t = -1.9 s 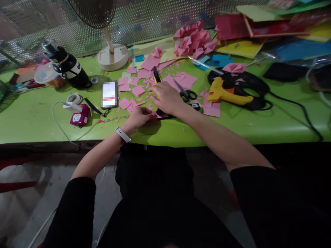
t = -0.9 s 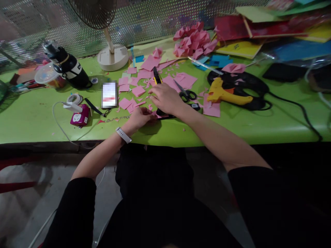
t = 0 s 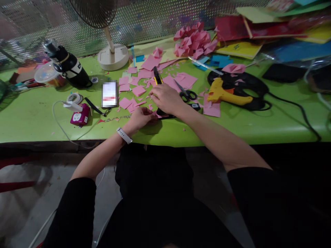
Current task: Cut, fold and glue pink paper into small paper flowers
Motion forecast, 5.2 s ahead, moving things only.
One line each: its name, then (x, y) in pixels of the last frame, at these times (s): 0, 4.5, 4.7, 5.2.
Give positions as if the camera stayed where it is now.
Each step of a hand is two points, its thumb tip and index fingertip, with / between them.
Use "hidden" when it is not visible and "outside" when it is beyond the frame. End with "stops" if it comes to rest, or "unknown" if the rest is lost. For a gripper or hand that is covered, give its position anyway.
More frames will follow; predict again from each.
black stapler: (162, 112) (176, 65) (174, 63) (180, 63)
folded pink paper piece: (156, 115) (146, 84) (147, 87) (154, 93)
left hand: (158, 114)/(154, 115) (147, 93)/(145, 94) (147, 94)/(145, 95) (153, 100)/(151, 100)
right hand: (151, 95)/(147, 98) (175, 67)/(173, 63) (170, 66)/(168, 61) (158, 100)/(161, 100)

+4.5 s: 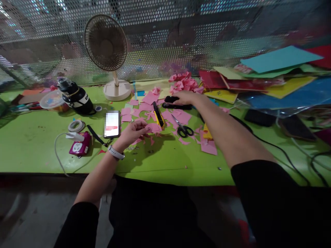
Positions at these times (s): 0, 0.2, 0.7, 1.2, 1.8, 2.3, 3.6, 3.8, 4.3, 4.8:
folded pink paper piece: (154, 127) (154, 130) (162, 138) (186, 119) (187, 117) (189, 120) stops
left hand: (152, 129)/(149, 129) (152, 130)/(149, 130) (156, 135)/(154, 134) (154, 131)/(152, 132) (149, 126)/(148, 127) (136, 127)/(136, 127) (142, 129)/(142, 130) (141, 129)/(141, 130) (140, 126)/(140, 129) (140, 124)/(139, 127)
right hand: (173, 104)/(171, 101) (170, 105)/(168, 101) (162, 137)/(164, 136) (187, 115)/(189, 116) (193, 116)/(193, 116) (195, 112)/(197, 110) (169, 122)/(166, 121) (166, 124)/(163, 123) (168, 120)/(163, 122) (167, 121)/(163, 124)

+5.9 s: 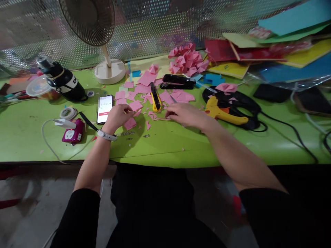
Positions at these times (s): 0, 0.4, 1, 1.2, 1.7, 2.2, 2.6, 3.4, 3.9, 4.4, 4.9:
thin wooden toothpick: (162, 120) (164, 119) (166, 122) (166, 123) (168, 126) stops
thin wooden toothpick: (136, 112) (136, 113) (149, 112) (151, 110) (151, 114) (149, 115) (152, 112) (151, 112) (158, 109) (156, 114) (150, 124)
left hand: (134, 112)/(132, 114) (135, 116)/(134, 116) (147, 114)/(145, 114) (149, 117)/(148, 116) (146, 115)/(146, 114) (147, 116)/(147, 116) (150, 118)/(149, 119) (151, 120)/(152, 105) (155, 121)/(155, 116) (154, 121)/(154, 123) (149, 118)/(146, 124)
right hand: (167, 117)/(167, 120) (167, 119)/(165, 120) (158, 117)/(155, 106) (155, 124)/(151, 99) (161, 119)/(158, 119) (169, 123)/(164, 119) (159, 120)/(155, 107) (179, 88)/(174, 93) (162, 111)/(157, 114) (159, 117)/(154, 119) (189, 97)/(190, 94)

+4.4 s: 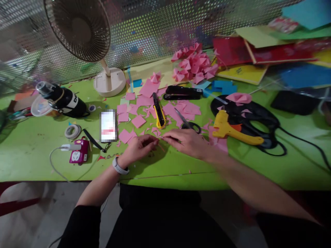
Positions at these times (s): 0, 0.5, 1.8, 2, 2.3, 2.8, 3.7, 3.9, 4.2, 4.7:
folded pink paper piece: (191, 110) (191, 110) (158, 136) (158, 137) (159, 137) (159, 137) (159, 139) (160, 140) (157, 138) (155, 138)
thin wooden toothpick: (161, 139) (155, 149) hidden hidden hidden (157, 152) hidden hidden hidden hidden
left hand: (159, 144)/(159, 143) (153, 140)/(151, 143) (157, 139)/(156, 130) (157, 139)/(156, 130) (157, 140)/(156, 130) (157, 141)/(156, 130) (158, 143)/(158, 133) (158, 144)/(159, 133) (159, 149)/(157, 133) (159, 150)/(158, 134)
right hand: (164, 140)/(159, 139) (196, 109)/(196, 105) (164, 137)/(162, 136) (164, 139)/(162, 137) (163, 138)/(162, 137) (163, 139)/(162, 138) (161, 142)/(159, 138) (159, 146)/(157, 140) (161, 141)/(157, 132) (159, 144)/(155, 134)

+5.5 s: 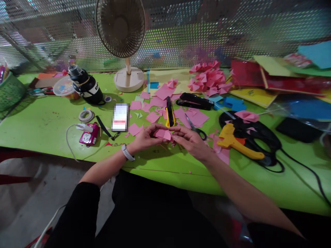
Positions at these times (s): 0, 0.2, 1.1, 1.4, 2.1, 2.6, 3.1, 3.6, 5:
folded pink paper piece: (163, 134) (163, 134) (165, 141) (166, 142) (168, 143) (168, 143) (168, 145) (169, 145) (172, 131)
left hand: (167, 142)/(167, 130) (167, 142)/(167, 130) (167, 147)/(172, 137) (168, 149)/(172, 139) (170, 147)/(173, 137) (171, 148)/(174, 139) (171, 146)/(171, 142) (171, 152)/(168, 146) (164, 137)/(167, 124)
right hand: (170, 137)/(166, 131) (170, 136)/(166, 130) (169, 144)/(162, 137) (168, 145)/(161, 138) (170, 141)/(164, 135) (171, 144)/(164, 131) (171, 146)/(164, 130) (171, 143)/(165, 130) (178, 130)/(177, 119)

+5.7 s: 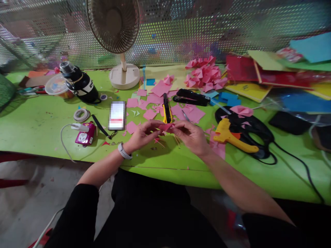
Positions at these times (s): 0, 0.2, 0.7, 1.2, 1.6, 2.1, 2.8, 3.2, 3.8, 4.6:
folded pink paper piece: (165, 127) (165, 129) (165, 130) (164, 130) (163, 132) (164, 134) (164, 134) (165, 136) (165, 140) (165, 141)
left hand: (162, 134)/(164, 126) (162, 134)/(164, 130) (163, 134)/(162, 133) (163, 134)/(161, 133) (162, 135)/(161, 130) (162, 136)/(161, 131) (161, 138)/(164, 134) (164, 145)/(166, 134) (166, 145)/(164, 139) (165, 144)/(161, 141)
right hand: (171, 130)/(170, 130) (170, 132)/(169, 131) (169, 134)/(168, 133) (169, 134)/(167, 134) (168, 133)/(166, 135) (168, 135)/(168, 137) (168, 135)/(168, 137) (169, 134)/(169, 136) (166, 138)/(168, 140) (166, 141)/(168, 140)

